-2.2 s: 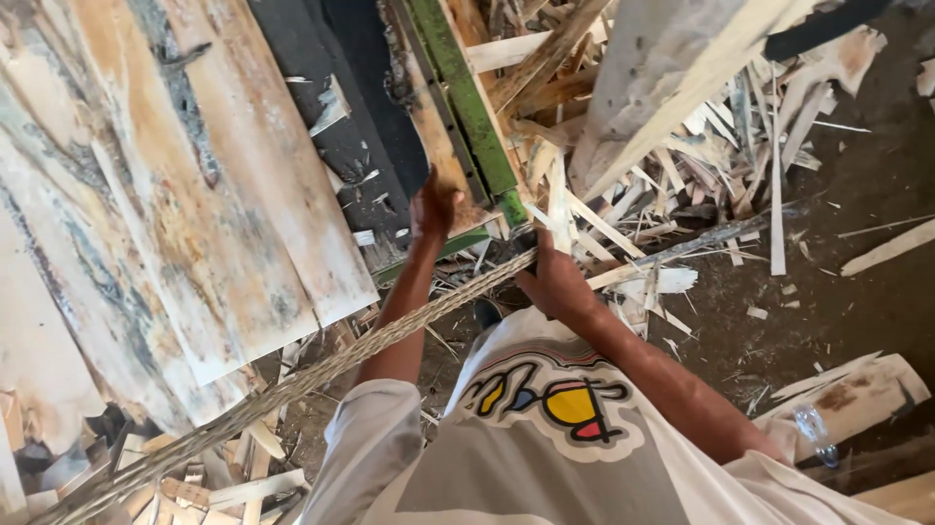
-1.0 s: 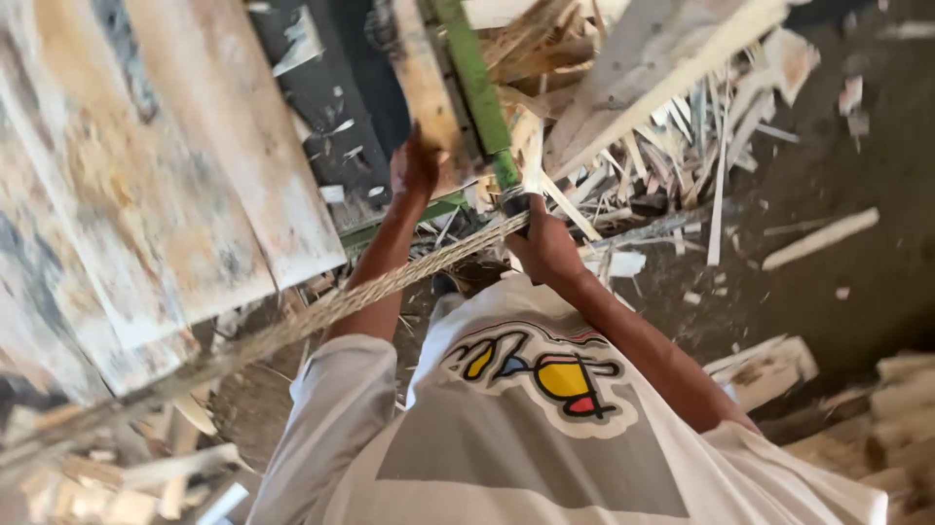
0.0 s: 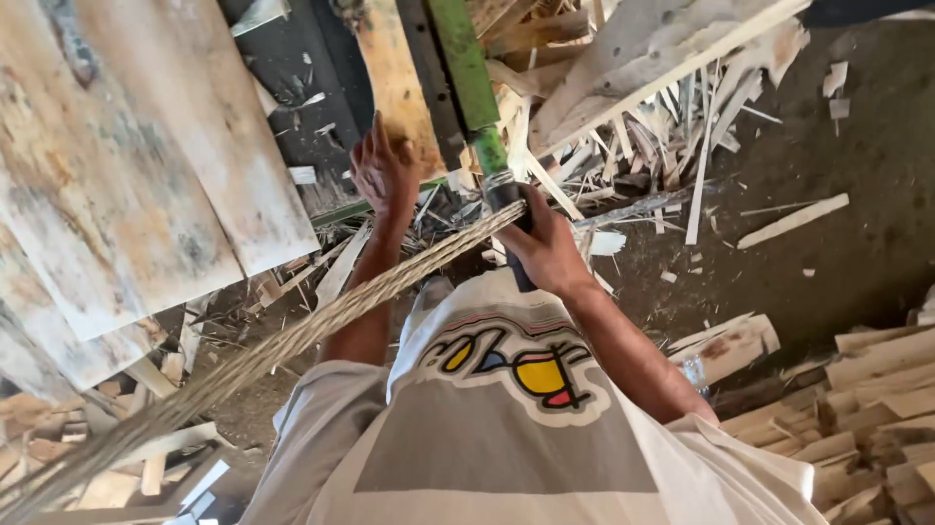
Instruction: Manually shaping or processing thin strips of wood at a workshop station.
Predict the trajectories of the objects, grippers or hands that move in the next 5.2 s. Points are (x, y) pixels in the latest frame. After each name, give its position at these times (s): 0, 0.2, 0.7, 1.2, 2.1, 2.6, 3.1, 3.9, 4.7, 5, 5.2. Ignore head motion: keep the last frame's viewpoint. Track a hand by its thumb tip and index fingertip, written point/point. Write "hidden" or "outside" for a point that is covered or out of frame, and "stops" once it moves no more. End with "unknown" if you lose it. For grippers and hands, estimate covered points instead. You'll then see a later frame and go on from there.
green cutter lever with black handle: (475, 102) (464, 87) (452, 31) (452, 31) (452, 31) (452, 31) (452, 31) (452, 31) (452, 31) (452, 31) (497, 117)
bark-edged veneer strip: (392, 80) (380, 70) (384, 33) outside outside (417, 12) (384, 21) (233, 209) stops
long straight veneer strip: hidden hidden hidden outside (308, 26) (310, 56) (275, 81) (292, 185) (165, 228) (191, 187) (201, 160)
left hand: (407, 145)/(378, 116) (408, 145)/(382, 123) (447, 162)/(390, 134) (460, 163)/(403, 128) (367, 132)/(365, 122) (352, 166)/(350, 155) (317, 195)/(314, 190) (276, 364)/(267, 341) (35, 357)/(58, 319) (150, 214)/(128, 209) (131, 183)/(116, 188)
right hand: (501, 233)/(523, 189) (518, 196)/(499, 168) (505, 128)/(489, 126) (563, 75)/(554, 79) (613, 120)/(601, 113) (499, 177)/(523, 155) (451, 165)/(452, 160) (295, 122)/(285, 125) (365, 229)/(355, 227) (532, 176)/(503, 182) (632, 173)/(570, 183)

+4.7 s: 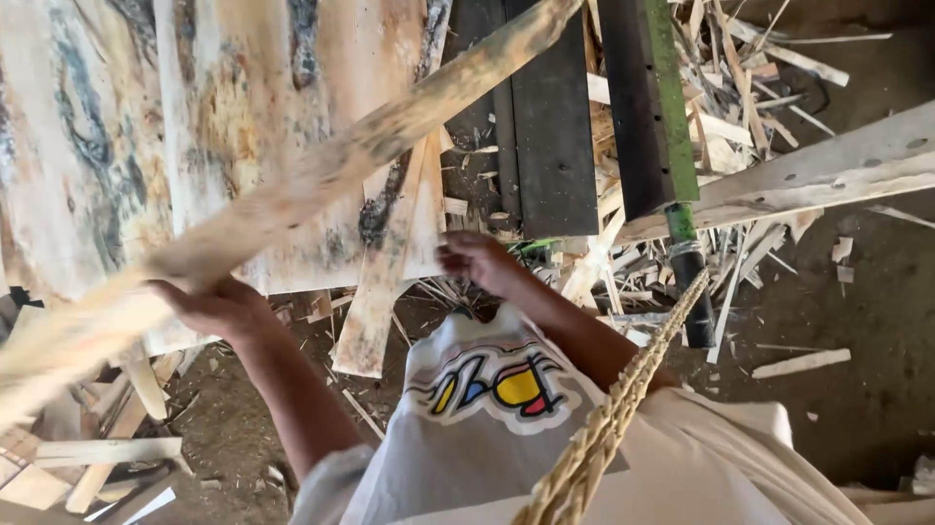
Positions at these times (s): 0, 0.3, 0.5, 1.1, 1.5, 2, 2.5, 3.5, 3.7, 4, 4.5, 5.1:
green cutter lever with black handle: (665, 139) (665, 139) (653, 155) (697, 145) (615, 157) (667, 153) stops
long straight veneer strip: (285, 197) (301, 170) (313, 151) (346, 134) (320, 142) (362, 150) (416, 123) (545, 147) (533, 155) (527, 149) (528, 130) (527, 118)
left hand: (143, 282)/(163, 254) (264, 184)/(238, 176) (255, 153)/(232, 156) (260, 134)/(247, 138) (271, 145)/(254, 135) (310, 124)/(291, 117) (379, 78)/(366, 60) (534, 248)/(531, 225) (529, 241)/(526, 221) (519, 229)/(520, 219) (525, 236)/(519, 229) (518, 198)/(519, 195)
right hand: (452, 240)/(438, 237) (615, 223)/(585, 224) (725, 228)/(656, 232) (670, 275)/(675, 242) (597, 285)/(608, 264) (622, 269)/(632, 251) (558, 297)/(540, 276) (558, 229)/(548, 225) (563, 232)/(550, 225) (560, 246)/(553, 242) (554, 257)/(543, 249) (547, 279)/(539, 255)

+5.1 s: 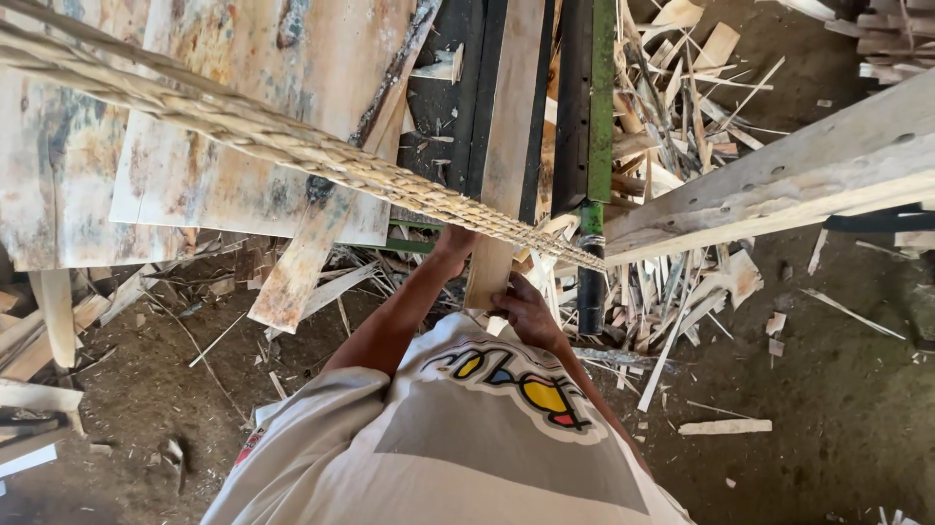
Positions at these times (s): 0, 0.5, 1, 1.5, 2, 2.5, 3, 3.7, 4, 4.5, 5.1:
green cutter lever with black handle: (595, 139) (569, 126) (540, 123) (527, 132) (528, 133) (540, 126) (556, 126) (543, 170) stops
long straight veneer strip: (507, 146) (507, 140) (503, 147) (501, 160) (493, 158) (462, 142) (434, 160) (445, 192) (450, 200) (462, 195) (398, 172)
left hand: (486, 218)/(488, 216) (493, 228)/(495, 214) (503, 229)/(484, 198) (502, 246)/(485, 217) (479, 251)/(465, 224) (441, 226)/(463, 236) (424, 224)/(453, 234) (428, 193)/(441, 193) (445, 189)/(451, 186) (433, 161)/(444, 150) (398, 133)/(402, 125)
right hand: (497, 295)/(495, 273) (628, 269)/(582, 268) (545, 295)/(572, 246) (539, 297)/(570, 248) (521, 296)/(544, 269) (519, 282)/(542, 254) (521, 277)/(543, 246) (560, 267)/(525, 256) (467, 290)/(459, 269) (486, 276)/(481, 259) (558, 244)/(556, 238)

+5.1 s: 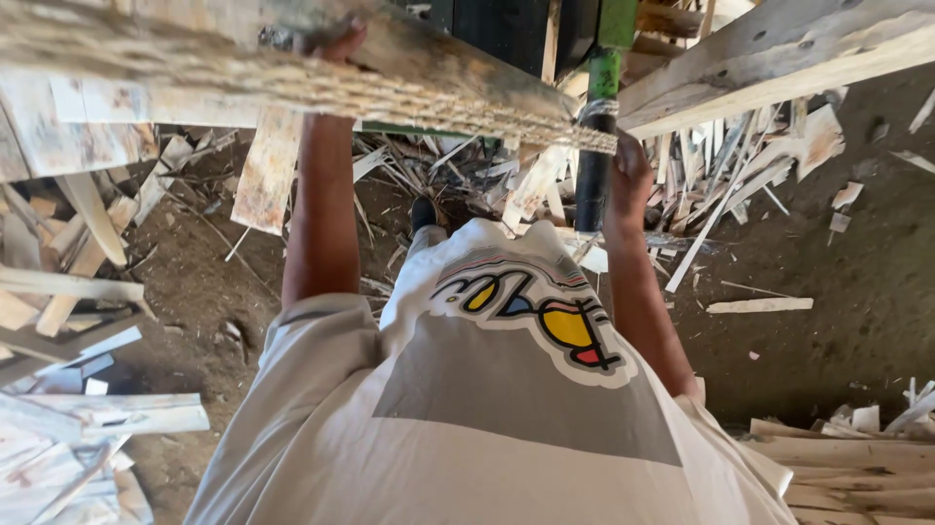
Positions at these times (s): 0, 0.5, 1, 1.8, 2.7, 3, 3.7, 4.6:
green cutter lever with black handle: (606, 66) (634, 85) (630, 91) (709, 99) stops
bark-edged veneer strip: (278, 146) (278, 146) (278, 146) (278, 146) (278, 146) (278, 146) (356, 96) (432, 37)
long straight veneer strip: (409, 58) (313, 36) (342, 29) (334, 110) outside hidden hidden hidden
left hand: (404, 1)/outside (388, 36)/(382, 36) (438, 34)/(431, 43) (435, 153)/(434, 152) outside (162, 226)/(184, 221) (333, 250)/(344, 231) outside
right hand: (610, 149)/(607, 140) (593, 221)/(615, 173) (595, 233)/(620, 208) (567, 221)/(564, 211) (121, 188)/(105, 112) (188, 263)/(174, 242) (372, 223)/(393, 215) (534, 253)/(538, 237)

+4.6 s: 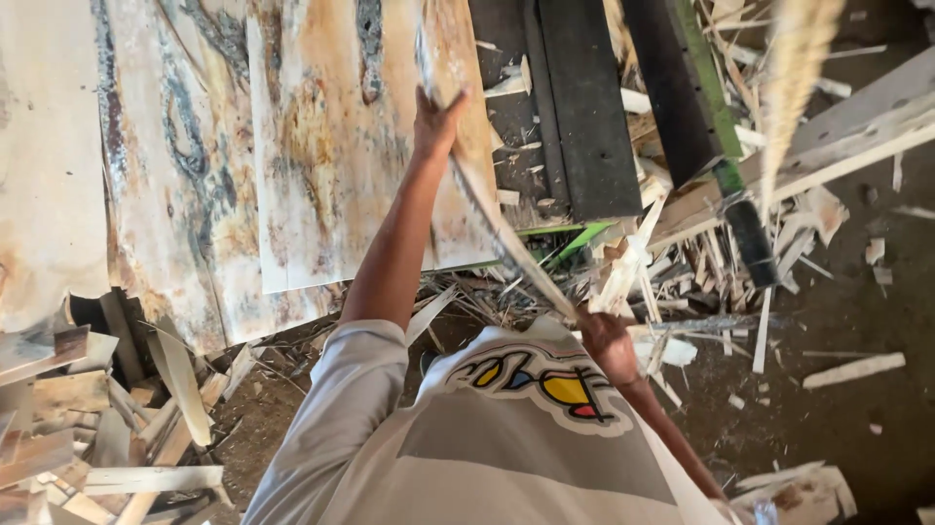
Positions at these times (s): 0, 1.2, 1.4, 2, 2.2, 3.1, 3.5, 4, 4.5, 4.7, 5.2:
green cutter lever with black handle: (701, 117) (701, 117) (701, 117) (701, 117) (701, 117) (701, 117) (701, 117) (701, 117) (701, 117) (646, 176) (671, 159)
bark-edged veneer strip: (460, 168) (386, 249) (398, 226) (400, 226) (441, 247) (470, 110) (512, 157) (525, 159) (494, 205) (481, 205) (463, 176)
short gray-stained veneer piece: hidden hidden hidden hidden hidden (455, 95) (567, 113) (536, 131) (471, 180) (476, 163) (494, 124)
left hand: (459, 97)/(422, 88) (304, 217)/(272, 193) (284, 200)/(250, 173) (383, 220)/(340, 202) (344, 216)/(300, 200) (424, 132)/(419, 119) (506, 228)/(474, 171) (493, 232)/(475, 166) (430, 259)/(439, 234) (433, 223)/(440, 215) (449, 182)/(462, 166)
right hand: (582, 322)/(582, 306) (606, 326)/(606, 319) (617, 317)/(623, 307) (564, 290)/(567, 278) (602, 311)/(601, 311) (502, 213)/(503, 197) (501, 173)/(495, 174) (514, 171)/(512, 166) (612, 243)/(587, 244) (708, 252)/(658, 247) (666, 277)/(672, 235)

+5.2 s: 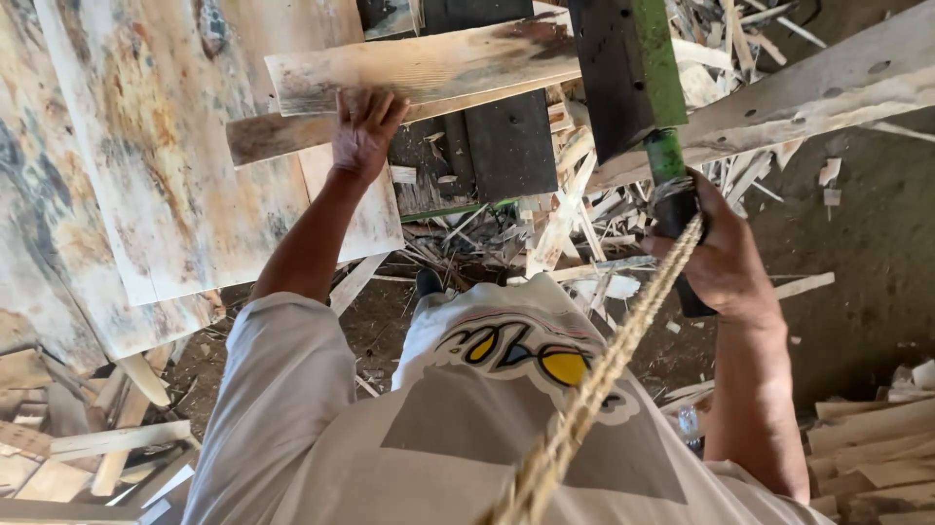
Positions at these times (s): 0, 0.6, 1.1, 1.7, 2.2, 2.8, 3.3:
green cutter lever with black handle: (650, 102) (604, 114) (613, 99) (618, 115) (626, 119) (581, 117) (579, 118)
bark-edged veneer strip: (402, 117) (340, 121) (339, 118) (339, 116) (430, 110) (509, 84) (515, 90)
short gray-stained veneer piece: (424, 69) (351, 83) (269, 117) (274, 139) stops
left hand: (388, 120)/(402, 99) (323, 136)/(335, 100) (350, 179)/(318, 150) (339, 193)/(311, 164) (405, 128)/(402, 114) (484, 96)/(483, 66) (489, 88)/(491, 63)
right hand: (636, 243)/(645, 192) (611, 254)/(610, 221) (611, 231)/(619, 209) (599, 228)/(613, 211) (600, 238)/(606, 221) (592, 241)/(606, 185) (597, 235)/(604, 184)

